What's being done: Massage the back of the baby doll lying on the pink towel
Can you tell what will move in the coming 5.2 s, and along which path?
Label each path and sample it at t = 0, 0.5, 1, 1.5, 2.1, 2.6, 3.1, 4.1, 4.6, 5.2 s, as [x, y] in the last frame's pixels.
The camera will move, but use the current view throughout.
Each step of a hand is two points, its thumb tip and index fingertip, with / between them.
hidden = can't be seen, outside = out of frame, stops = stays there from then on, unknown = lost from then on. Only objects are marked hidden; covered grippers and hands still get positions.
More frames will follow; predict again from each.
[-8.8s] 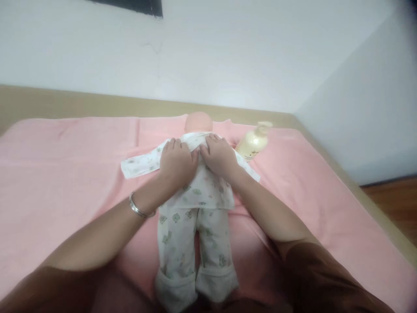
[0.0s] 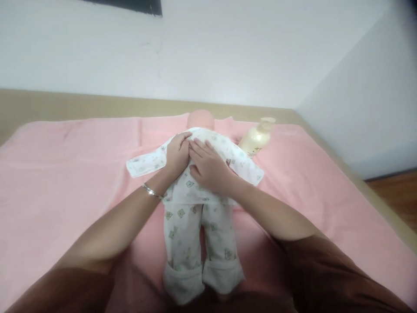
left hand: [185, 140]/[192, 135] [185, 141]/[192, 136] [186, 141]/[192, 136] [187, 141]/[192, 135] [186, 141]/[192, 135] [191, 144]/[195, 135] [188, 141]/[191, 134] [194, 145]/[196, 136] [191, 142]/[191, 134] [196, 146]/[194, 134]
right hand: [190, 166]/[185, 150] [190, 164]/[186, 148] [196, 156]/[195, 140] [205, 142]/[203, 129] [201, 146]/[201, 132] [201, 146]/[198, 133] [193, 161]/[191, 145] [201, 149]/[195, 136] [195, 161]/[194, 143] [202, 156]/[193, 140]

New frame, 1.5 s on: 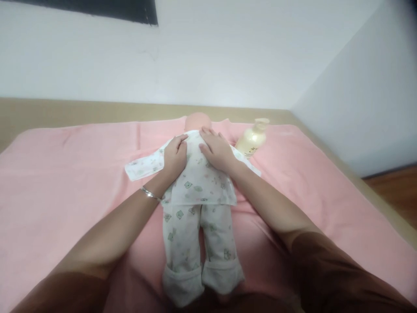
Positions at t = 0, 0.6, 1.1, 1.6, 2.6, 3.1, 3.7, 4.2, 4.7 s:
left hand: [184, 143]/[189, 137] [184, 144]/[189, 137] [189, 146]/[192, 138] [185, 143]/[188, 137] [191, 147]/[193, 138] [188, 145]/[189, 136] [193, 148]/[191, 136] [191, 145]/[192, 139] [189, 145]/[188, 137]
right hand: [202, 144]/[200, 131] [198, 148]/[198, 134] [198, 147]/[195, 135] [190, 162]/[188, 147] [199, 150]/[192, 138] [193, 162]/[191, 145] [200, 157]/[190, 142] [199, 151]/[189, 142] [200, 151]/[197, 140]

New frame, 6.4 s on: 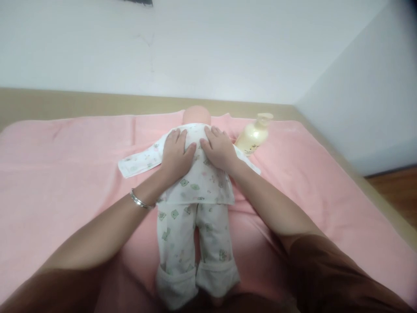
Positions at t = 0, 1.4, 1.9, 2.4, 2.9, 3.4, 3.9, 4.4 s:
left hand: [194, 143]/[186, 132] [188, 137]/[189, 138] [196, 150]/[199, 149] [193, 146]/[194, 135] [186, 139]/[183, 135] [189, 141]/[187, 133] [190, 140]/[186, 135] [191, 142]/[187, 143]
right hand: [203, 139]/[205, 128] [194, 153]/[193, 138] [201, 142]/[202, 143] [200, 142]/[196, 134] [195, 150]/[198, 138] [198, 143]/[202, 141] [197, 141]/[201, 139] [200, 140]/[205, 140]

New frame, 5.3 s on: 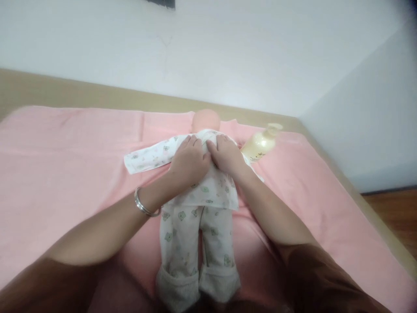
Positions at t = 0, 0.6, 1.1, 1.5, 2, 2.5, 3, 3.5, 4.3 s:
left hand: [206, 151]/[203, 146] [199, 145]/[198, 146] [199, 147]/[198, 155] [200, 143]/[197, 147] [199, 143]/[196, 147] [201, 144]/[199, 149] [197, 141]/[198, 138] [193, 141]/[198, 141] [193, 141]/[195, 139]
right hand: [210, 139]/[213, 143] [207, 145]/[210, 142] [207, 148]/[209, 146] [209, 142]/[208, 145] [207, 141]/[213, 147] [208, 144]/[211, 153] [214, 143]/[209, 129] [203, 149]/[198, 139] [200, 154]/[198, 139]

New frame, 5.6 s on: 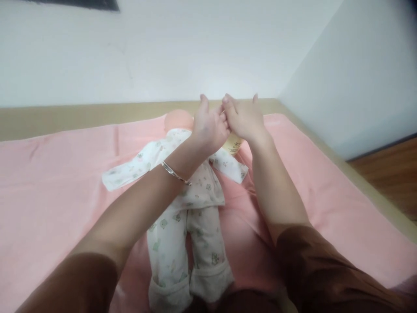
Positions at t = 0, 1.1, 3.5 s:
left hand: [225, 98]/[230, 109] [55, 117]/[111, 80] [196, 148]/[244, 112]
right hand: [224, 95]/[219, 102] [221, 94]/[225, 117] [183, 178]/[154, 74]

